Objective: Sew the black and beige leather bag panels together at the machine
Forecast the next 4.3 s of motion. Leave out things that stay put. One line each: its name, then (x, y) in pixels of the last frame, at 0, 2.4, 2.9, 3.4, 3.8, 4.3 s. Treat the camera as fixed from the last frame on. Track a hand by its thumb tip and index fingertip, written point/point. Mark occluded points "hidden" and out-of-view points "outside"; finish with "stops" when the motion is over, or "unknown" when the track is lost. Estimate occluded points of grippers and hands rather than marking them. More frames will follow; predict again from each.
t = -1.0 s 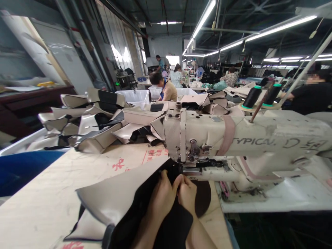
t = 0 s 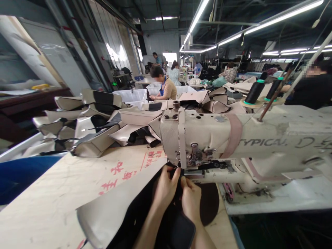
black and beige leather bag panels: (136, 211) (188, 240) (195, 247) (201, 248) outside outside
right hand: (183, 177)/(177, 179) (201, 228)/(190, 217) outside outside (209, 239)/(200, 236) (208, 239)/(203, 238)

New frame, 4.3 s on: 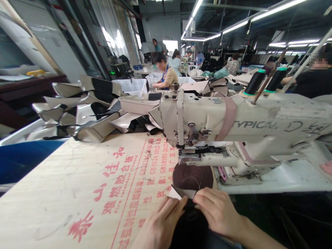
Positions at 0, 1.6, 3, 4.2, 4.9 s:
black and beige leather bag panels: (188, 227) (159, 183) (144, 188) stops
left hand: (175, 219)/(190, 204) (172, 152)/(171, 154) (176, 156)/(171, 156) (174, 152)/(169, 152) (173, 151)/(169, 152)
right hand: (198, 206)/(194, 206) (176, 162)/(172, 163) unknown

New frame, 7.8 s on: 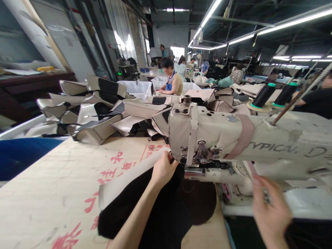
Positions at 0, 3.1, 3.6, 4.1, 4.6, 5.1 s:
black and beige leather bag panels: (143, 202) (159, 201) (144, 207) (133, 212) (140, 215) (133, 223)
left hand: (176, 160)/(173, 160) (170, 186)/(169, 183) (149, 206)/(155, 201) (150, 213)/(161, 203) (158, 206)/(164, 197) (152, 205)/(155, 199)

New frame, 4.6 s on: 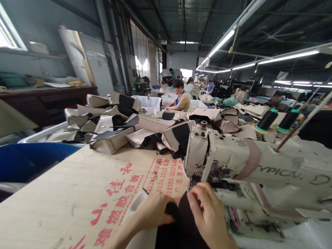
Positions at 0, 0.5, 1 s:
black and beige leather bag panels: (153, 227) (147, 234) (132, 235)
left hand: (171, 219)/(176, 211) (165, 218)/(167, 212) (146, 248)/(155, 236)
right hand: (189, 199)/(188, 194) (192, 202)/(193, 195) (173, 232)/(170, 227)

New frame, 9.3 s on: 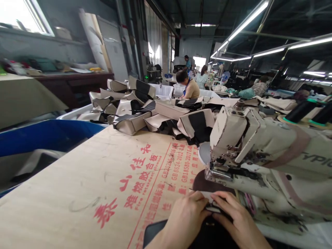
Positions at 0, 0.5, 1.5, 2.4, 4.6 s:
black and beige leather bag panels: (202, 228) (210, 225) (216, 218) (220, 227) (190, 169)
left hand: (207, 210)/(210, 211) (210, 211)/(213, 214) (220, 195)/(209, 201) (208, 203)/(217, 206) unknown
right hand: (217, 214)/(211, 197) (217, 216)/(215, 213) (226, 206)/(221, 203) (226, 201)/(222, 201) (215, 163)/(205, 167)

